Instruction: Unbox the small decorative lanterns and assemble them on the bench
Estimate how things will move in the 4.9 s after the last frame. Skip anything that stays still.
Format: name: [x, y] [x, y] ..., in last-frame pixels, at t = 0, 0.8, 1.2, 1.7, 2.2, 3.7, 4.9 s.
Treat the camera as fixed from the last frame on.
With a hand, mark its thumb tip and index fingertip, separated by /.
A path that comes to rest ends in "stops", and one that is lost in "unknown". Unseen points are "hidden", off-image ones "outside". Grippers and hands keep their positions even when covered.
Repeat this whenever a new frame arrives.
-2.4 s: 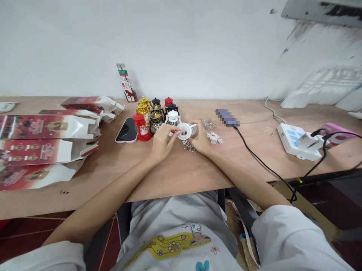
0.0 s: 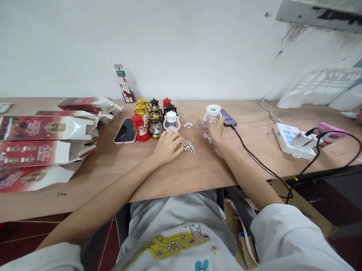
white miniature lantern: [213, 116] [221, 117] [212, 117] [196, 121] [187, 129] [184, 137] [214, 115]
small white battery cover: hidden hidden hidden [179, 131] [180, 126] [184, 137] hidden
left hand: [183, 144]/[184, 144] [196, 140]/[195, 141] [198, 142]/[199, 139] [180, 133]/[179, 131] [180, 127]/[182, 125] [187, 137]/[186, 129] [189, 138]/[191, 138]
right hand: [204, 121]/[215, 116] [211, 120]/[221, 118] [202, 122]/[212, 116] [189, 130]/[199, 121] [182, 139]/[188, 126] [181, 141]/[187, 129] [205, 120]/[215, 114]

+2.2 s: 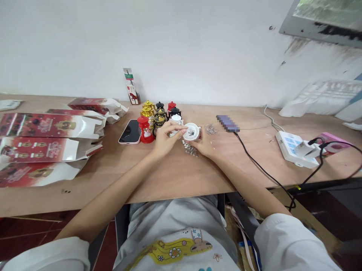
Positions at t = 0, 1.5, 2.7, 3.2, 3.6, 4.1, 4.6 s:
white miniature lantern: [191, 132] [189, 140] [218, 120] [210, 122] [211, 122] [207, 125] [193, 135]
small white battery cover: [186, 129] [189, 140] hidden hidden hidden hidden hidden
left hand: [186, 130]/[187, 129] [191, 141]/[191, 133] [192, 141]/[194, 141] unknown
right hand: [186, 141]/[192, 129] [186, 144]/[192, 132] [209, 124]/[219, 119] [203, 127]/[213, 121] [203, 128]/[214, 121] [199, 130]/[210, 121] [188, 139]/[197, 128]

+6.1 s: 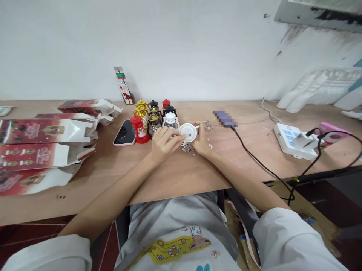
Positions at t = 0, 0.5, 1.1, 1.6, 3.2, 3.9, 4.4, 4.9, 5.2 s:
white miniature lantern: [188, 133] [188, 134] [188, 134] [188, 134] [214, 114] [207, 116] [219, 111] [215, 113] [222, 113]
right hand: [183, 138]/[192, 126] [182, 139]/[191, 126] [182, 138]/[191, 126] [183, 139]/[191, 127] [204, 121]/[214, 114] [202, 123]/[210, 117] [208, 117]/[215, 112] [205, 119]/[210, 116] [211, 116]/[219, 113]

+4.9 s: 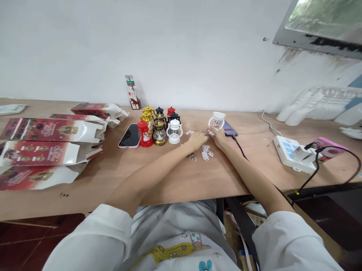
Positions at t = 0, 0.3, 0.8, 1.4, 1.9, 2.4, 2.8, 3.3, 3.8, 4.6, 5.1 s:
white miniature lantern: [217, 122] [223, 122] [218, 122] [221, 122] [212, 124] [183, 138] [181, 142] [197, 131] [189, 148] [185, 152] [185, 152]
thin wire lantern handle: hidden hidden hidden [204, 121] [188, 117] [169, 127] [172, 131] [176, 136] [164, 130] [168, 131] [171, 131]
left hand: [204, 140]/[205, 141] [204, 134]/[205, 132] [205, 130]/[205, 129] [202, 120]/[203, 120] [188, 114]/[185, 123] [167, 123]/[169, 128] [177, 132]/[176, 136] [177, 132]/[175, 138] [162, 121]/[158, 129] unknown
right hand: [207, 127]/[212, 125] [213, 125]/[220, 123] [209, 126]/[216, 123] [209, 126]/[216, 121] [199, 129]/[207, 125] [177, 150]/[188, 139] [180, 154]/[188, 141] [206, 125]/[202, 125] [189, 135]/[184, 139] [184, 140]/[184, 144] [184, 140]/[184, 142]

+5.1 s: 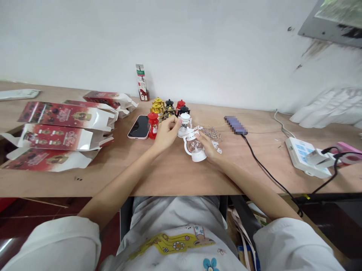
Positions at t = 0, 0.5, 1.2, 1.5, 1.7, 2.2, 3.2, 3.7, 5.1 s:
white miniature lantern: [195, 146] [194, 146] [195, 145] [195, 142] [195, 142] [196, 143] [195, 144] [198, 143] [187, 148]
red and white cardboard lantern box: [66, 116] [66, 116] [66, 116] [66, 116] [66, 116] [66, 116] [66, 116] [66, 116] [73, 116]
thin wire lantern handle: [182, 124] [183, 125] [183, 125] [187, 127] [185, 127] [188, 131] [186, 135] [191, 140] hidden
left hand: [184, 121]/[177, 129] [182, 122]/[177, 130] [183, 122]/[177, 130] [189, 126]/[180, 134] [188, 124]/[179, 132] [189, 131]/[181, 138] [186, 138]/[175, 141] [190, 141]/[178, 145] [111, 121]/[101, 108]
right hand: [195, 134]/[193, 136] [195, 134]/[193, 137] [195, 133]/[195, 138] [194, 134]/[196, 138] [193, 138]/[194, 137] [192, 139]/[195, 136] [193, 140]/[194, 138] [196, 135]/[195, 136] [188, 149]/[195, 131]

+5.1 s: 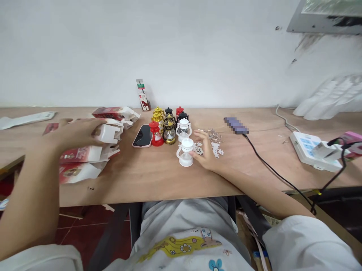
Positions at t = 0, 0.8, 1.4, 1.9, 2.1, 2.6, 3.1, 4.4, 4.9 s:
red and white cardboard lantern box: [85, 132] [168, 68] [177, 82] [182, 86] [181, 86] [177, 89] [174, 89] [166, 89] [168, 94]
left hand: [116, 134]/[108, 123] [179, 93]/[168, 58] [178, 98]/[179, 88] [185, 105]/[185, 93] [184, 105]/[185, 93] [183, 107]/[183, 95] [182, 107]/[179, 94] [177, 97]/[175, 85] [176, 97]/[175, 87]
right hand: [189, 153]/[194, 135] [188, 70]/[184, 50] [188, 89]/[195, 75] [195, 82]/[192, 75] [196, 81]/[191, 75] [189, 79]/[188, 79] [188, 76]/[189, 86] [179, 88]/[183, 86] [173, 93]/[178, 84]

